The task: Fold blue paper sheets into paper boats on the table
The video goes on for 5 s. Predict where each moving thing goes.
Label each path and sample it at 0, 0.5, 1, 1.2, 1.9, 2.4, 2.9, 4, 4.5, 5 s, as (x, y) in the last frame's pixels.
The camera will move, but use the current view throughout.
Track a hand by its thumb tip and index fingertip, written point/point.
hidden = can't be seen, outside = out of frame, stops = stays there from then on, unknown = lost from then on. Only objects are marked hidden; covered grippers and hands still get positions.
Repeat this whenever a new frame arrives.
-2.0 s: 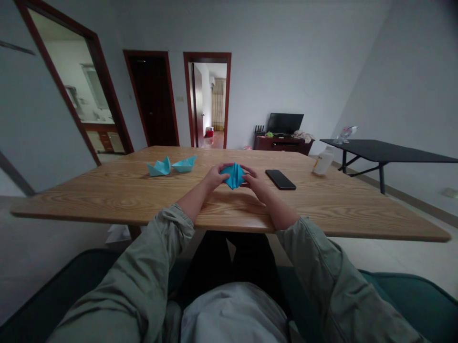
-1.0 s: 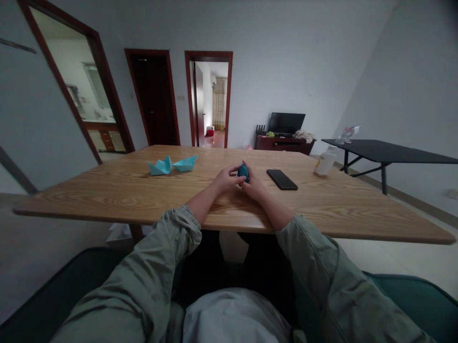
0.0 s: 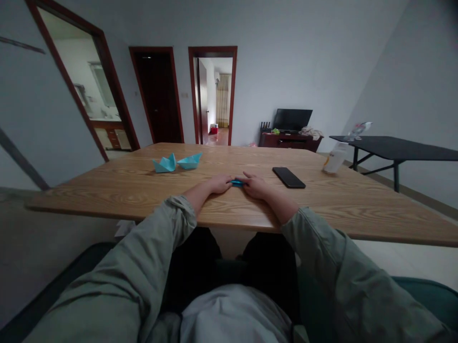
folded bright blue paper: (238, 182) (238, 180) (237, 183) (237, 186) (245, 155) (244, 155) (241, 157) (237, 178) stops
left hand: (234, 186)/(237, 179) (234, 186)/(233, 182) (227, 191)/(236, 190) (228, 192)/(236, 191) (240, 159)/(232, 154) (241, 166)/(239, 164) (235, 163)/(234, 161) (231, 187)/(231, 180) (227, 186)/(227, 179) (219, 180)/(223, 179)
right hand: (243, 185)/(237, 176) (241, 186)/(240, 177) (243, 192)/(238, 184) (244, 193)/(236, 183) (242, 164)/(241, 164) (239, 170)/(236, 170) (241, 164)/(241, 166) (250, 186)/(249, 176) (247, 186)/(250, 182) (253, 186)/(251, 182)

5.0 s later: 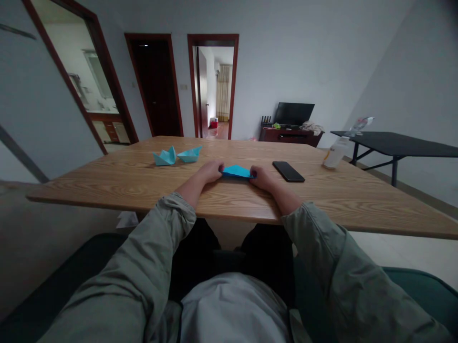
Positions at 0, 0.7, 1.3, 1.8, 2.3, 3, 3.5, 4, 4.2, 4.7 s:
folded bright blue paper: (237, 171) (241, 153) (241, 161) (240, 158) (240, 157) (241, 156) (243, 160) (243, 161) (240, 167) (241, 173)
left hand: (219, 174)/(222, 173) (222, 158)/(217, 159) (225, 154)/(218, 158) (224, 152)/(220, 158) (232, 163)/(225, 158) (228, 159)/(221, 160) (226, 163)/(221, 160) (221, 162)/(219, 160) (225, 162)/(227, 161) (224, 163)/(229, 164)
right hand: (253, 180)/(251, 176) (265, 159)/(267, 160) (258, 160)/(260, 159) (255, 159)/(258, 160) (251, 161)/(256, 162) (256, 161)/(257, 164) (257, 164)/(258, 165) (258, 167)/(260, 165) (246, 165)/(250, 153) (237, 161)/(234, 160)

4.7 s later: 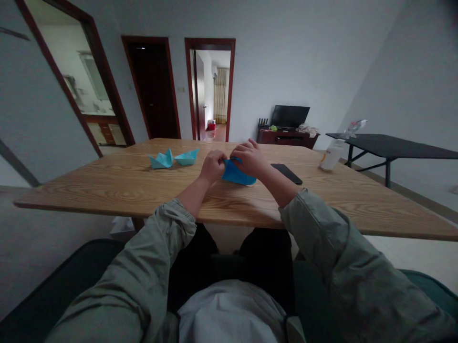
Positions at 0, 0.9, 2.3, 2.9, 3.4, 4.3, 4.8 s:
folded bright blue paper: (238, 172) (242, 163) (235, 161) (235, 164) (237, 163) (236, 169) (237, 168)
left hand: (220, 162)/(226, 163) (235, 159)/(223, 147) (225, 165)/(222, 161) (232, 165)/(220, 160) (230, 165)/(230, 161) (225, 168)/(220, 164) (222, 175)/(222, 173)
right hand: (233, 160)/(230, 159) (247, 143)/(247, 145) (245, 157)/(245, 150) (237, 167)/(241, 157) (244, 166)/(252, 165) (251, 167)/(254, 165) (252, 171)/(253, 166)

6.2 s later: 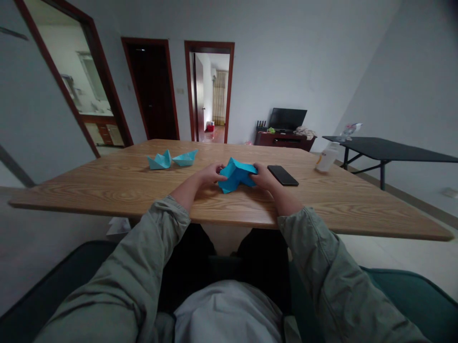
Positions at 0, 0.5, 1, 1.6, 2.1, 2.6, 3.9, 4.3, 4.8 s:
folded bright blue paper: (236, 174) (237, 174) (235, 175) (238, 173) (238, 165) (238, 164) (243, 161) (242, 161) (237, 165)
left hand: (228, 180)/(227, 173) (226, 179)/(225, 176) (225, 178)/(221, 175) (237, 178)/(234, 162) (237, 155)/(242, 154) (233, 160)/(229, 157) (238, 165)/(234, 152) (227, 163)/(231, 157) (230, 165)/(228, 159)
right hand: (251, 176)/(250, 173) (251, 177)/(249, 174) (249, 178)/(248, 175) (245, 175)/(246, 163) (234, 162)/(229, 161) (243, 159)/(243, 157) (251, 163)/(250, 159) (253, 164)/(253, 160) (247, 163)/(247, 159)

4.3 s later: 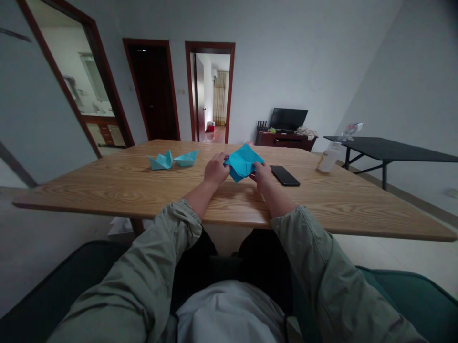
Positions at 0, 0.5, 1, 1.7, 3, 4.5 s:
folded bright blue paper: (243, 162) (237, 166) (238, 167) (233, 173) (237, 160) (234, 158)
left hand: (228, 164)/(231, 158) (231, 167)/(229, 160) (235, 168)/(230, 160) (238, 162)/(237, 156) (233, 182)/(231, 175) (226, 152)/(226, 146)
right hand: (253, 165)/(253, 161) (247, 164)/(247, 160) (252, 159)/(243, 158) (239, 165)/(236, 162) (240, 173)/(242, 170) (241, 158)/(247, 142)

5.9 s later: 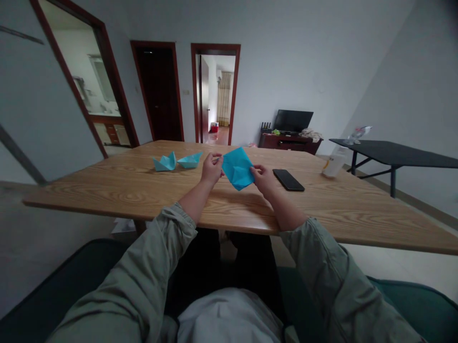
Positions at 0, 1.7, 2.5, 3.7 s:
folded bright blue paper: (238, 169) (232, 176) (230, 176) (232, 180)
left hand: (224, 157)/(222, 157) (220, 168)/(218, 168) (228, 171)/(228, 165) (233, 165)/(230, 158)
right hand: (249, 167)/(249, 168) (245, 178)/(244, 182) (231, 180)/(236, 162) (250, 174)/(243, 169)

